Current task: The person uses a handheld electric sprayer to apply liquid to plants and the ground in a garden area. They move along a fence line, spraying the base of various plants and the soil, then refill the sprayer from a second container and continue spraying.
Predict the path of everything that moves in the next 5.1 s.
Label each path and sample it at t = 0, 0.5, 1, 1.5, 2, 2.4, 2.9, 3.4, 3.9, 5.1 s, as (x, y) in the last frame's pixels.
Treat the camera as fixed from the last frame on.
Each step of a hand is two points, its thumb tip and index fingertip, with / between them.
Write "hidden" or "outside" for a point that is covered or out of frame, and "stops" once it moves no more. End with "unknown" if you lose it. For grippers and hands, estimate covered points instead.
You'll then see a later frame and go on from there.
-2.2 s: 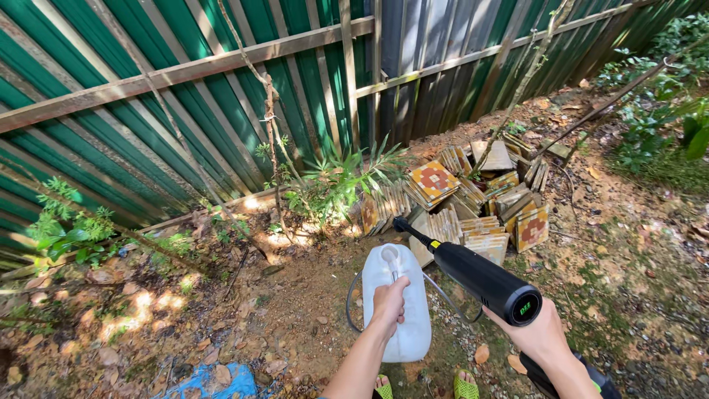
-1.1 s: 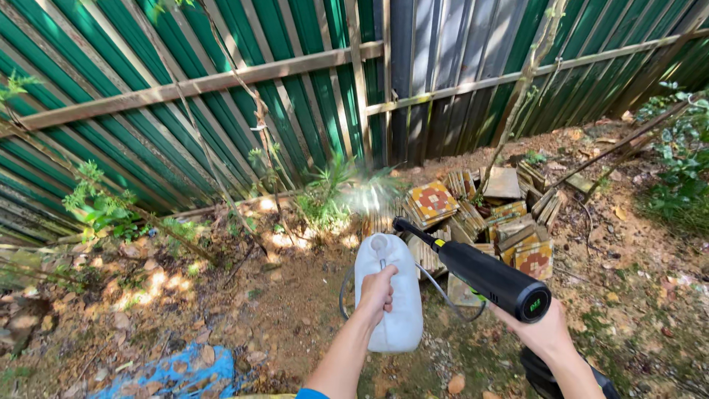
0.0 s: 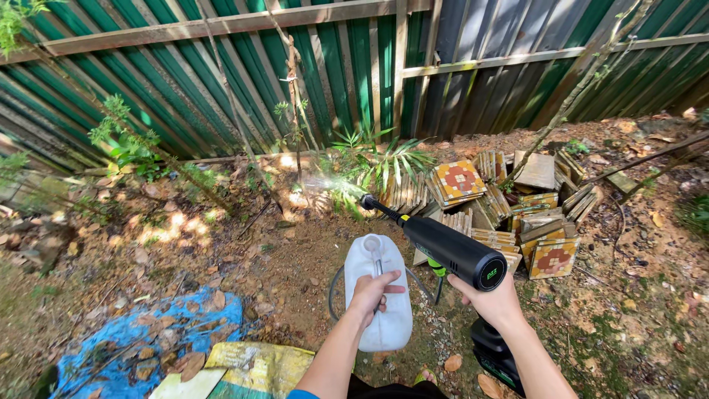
black cordless sprayer gun with hose: (452, 250) (448, 252) (407, 257) (348, 252) (391, 286) (457, 334) (472, 339) (491, 323) (472, 336) outside
white plastic jerrycan: (377, 292) (353, 271) (303, 272) (253, 281) (282, 287) (328, 309) (344, 332) (359, 332) (373, 343) outside
left hand: (396, 273)/(396, 279) (359, 249)/(353, 261) (307, 249)/(303, 259) (260, 258)/(252, 271) (288, 269)/(277, 279) (330, 291)/(321, 299) (346, 316)/(336, 327) (361, 318)/(352, 329) (367, 330)/(357, 342) (489, 389)/(473, 395)
right hand: (451, 279)/(461, 270) (445, 281)/(465, 279) (404, 284)/(424, 276) (348, 278)/(367, 262) (386, 316)/(404, 302) (450, 366)/(467, 354) (473, 376)/(487, 360) (489, 360)/(502, 349) (480, 367)/(494, 348) outside

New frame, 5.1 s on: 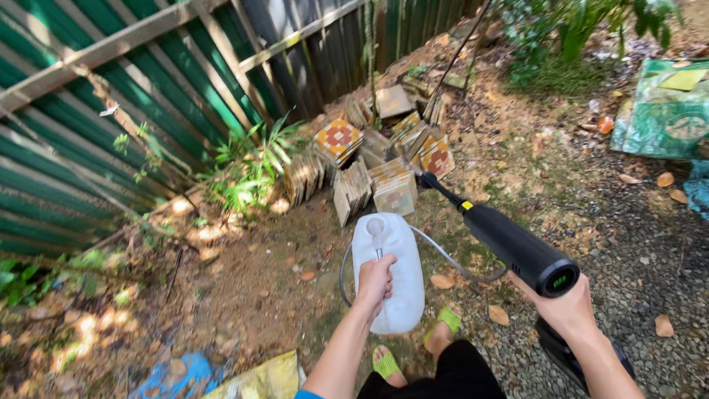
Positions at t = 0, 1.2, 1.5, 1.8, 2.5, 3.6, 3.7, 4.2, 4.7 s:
black cordless sprayer gun with hose: (518, 248) (585, 186) (577, 179) (559, 159) (529, 133) (662, 111) (680, 115) outside outside
white plastic jerrycan: (388, 273) (474, 216) (474, 212) (463, 197) (444, 176) (556, 135) (569, 134) (624, 126) (603, 108)
left hand: (394, 258)/(387, 270) (473, 203)/(469, 213) (473, 198)/(469, 208) (463, 182)/(459, 191) (448, 165)/(444, 175) (556, 121)/(549, 128) (569, 121)/(561, 127) (623, 110)/(614, 116) (605, 95)/(597, 100)
right hand: (512, 280)/(536, 269) (592, 212)/(601, 205) (586, 203)/(593, 194) (567, 179)/(577, 172) (538, 152)/(547, 145) (674, 131)/(684, 127) (690, 136)/(700, 133) outside outside

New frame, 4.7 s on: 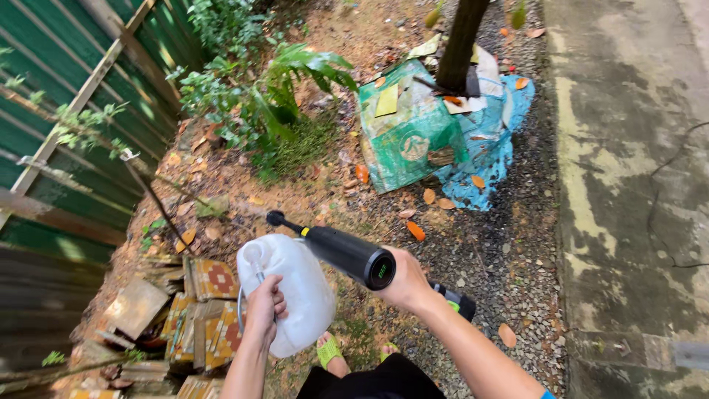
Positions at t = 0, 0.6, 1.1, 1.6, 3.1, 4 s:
black cordless sprayer gun with hose: (349, 255) (305, 254) (291, 253) (297, 248) (327, 181) (347, 203)
white plastic jerrycan: (286, 293) (246, 297) (237, 315) (238, 311) (246, 244) (305, 258)
left hand: (279, 276)/(273, 290) (242, 281)/(236, 295) (235, 298)/(232, 311) (238, 294)/(236, 306) (235, 228)/(235, 244) (296, 247)/(297, 259)
right hand: (369, 283)/(378, 266) (322, 278)/(332, 268) (307, 277)/(319, 265) (313, 272)/(323, 261) (346, 204)/(352, 187) (365, 219)/(373, 210)

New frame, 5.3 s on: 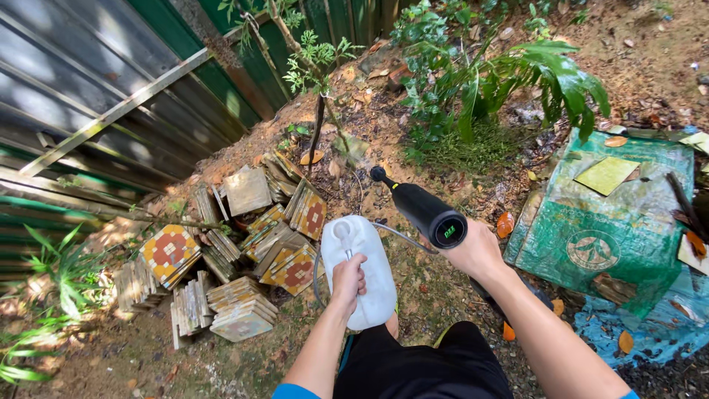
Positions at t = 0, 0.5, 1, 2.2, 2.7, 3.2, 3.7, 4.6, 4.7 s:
black cordless sprayer gun with hose: (428, 214) (444, 209) (534, 230) (653, 229) (650, 243) (666, 248) (646, 310) outside outside
white plastic jerrycan: (359, 272) (378, 274) (445, 262) (527, 242) (517, 256) (490, 284) (473, 331) outside outside
left hand: (362, 258)/(356, 268) (378, 257)/(374, 269) (441, 248)/(435, 259) (529, 225)/(522, 234) (518, 237)/(507, 248) (496, 270)/(487, 279) (487, 338)/(473, 344) outside outside
right hand: (425, 239)/(446, 232) (452, 232)/(465, 225) (547, 260)/(556, 253) (646, 263)/(655, 262) (645, 276)/(658, 269) (654, 280)/(671, 267) (633, 344)/(656, 330) outside outside

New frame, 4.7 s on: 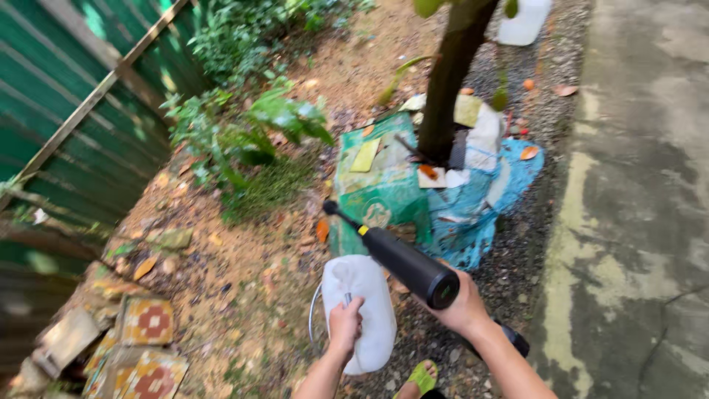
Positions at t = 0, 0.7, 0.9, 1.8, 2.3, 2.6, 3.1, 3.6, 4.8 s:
black cordless sprayer gun with hose: (409, 267) (515, 236) (574, 200) (678, 89) outside outside outside outside outside
white plastic jerrycan: (359, 313) (446, 263) (478, 240) (571, 160) (611, 121) (602, 100) (584, 64) (626, 41) outside
left hand: (359, 299)/(356, 311) (445, 233)/(447, 245) (479, 214)/(476, 225) (561, 141)/(563, 152) (596, 107)/(599, 118) (585, 82)/(589, 92) (575, 62)/(583, 71) (627, 40)/(638, 43) outside
right hand: (413, 296)/(427, 274) (536, 268)/(545, 246) (579, 231)/(590, 216) (708, 107)/(707, 99) outside outside outside outside outside

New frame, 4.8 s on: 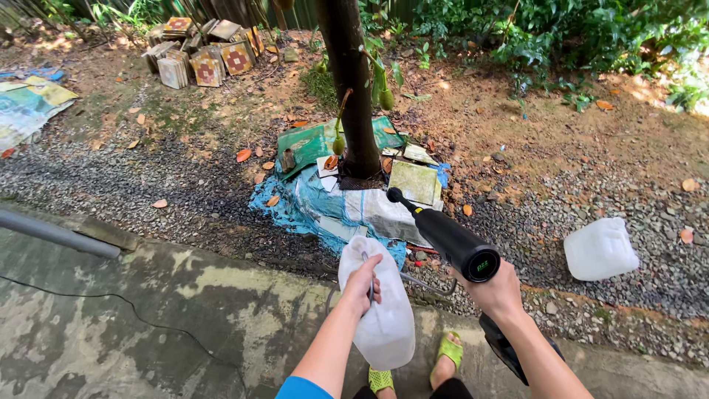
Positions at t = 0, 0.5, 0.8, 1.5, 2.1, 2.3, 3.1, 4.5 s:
black cordless sprayer gun with hose: (454, 244) (509, 231) (559, 224) (609, 223) outside outside outside (622, 188)
white plastic jerrycan: (377, 301) (424, 277) (480, 266) (517, 257) (587, 220) (608, 203) (630, 195) (577, 214)
left hand: (383, 249)/(374, 270) (436, 232)/(430, 252) (479, 224)/(473, 245) (522, 215)/(514, 234) (604, 190)/(591, 204) (630, 175)/(611, 188) (655, 174)/(637, 184) (597, 204)/(581, 215)
right hand: (454, 272)/(473, 266) (513, 261)/(523, 247) (570, 252)/(578, 237) (614, 253)/(625, 241) outside outside outside (620, 198)/(622, 202)

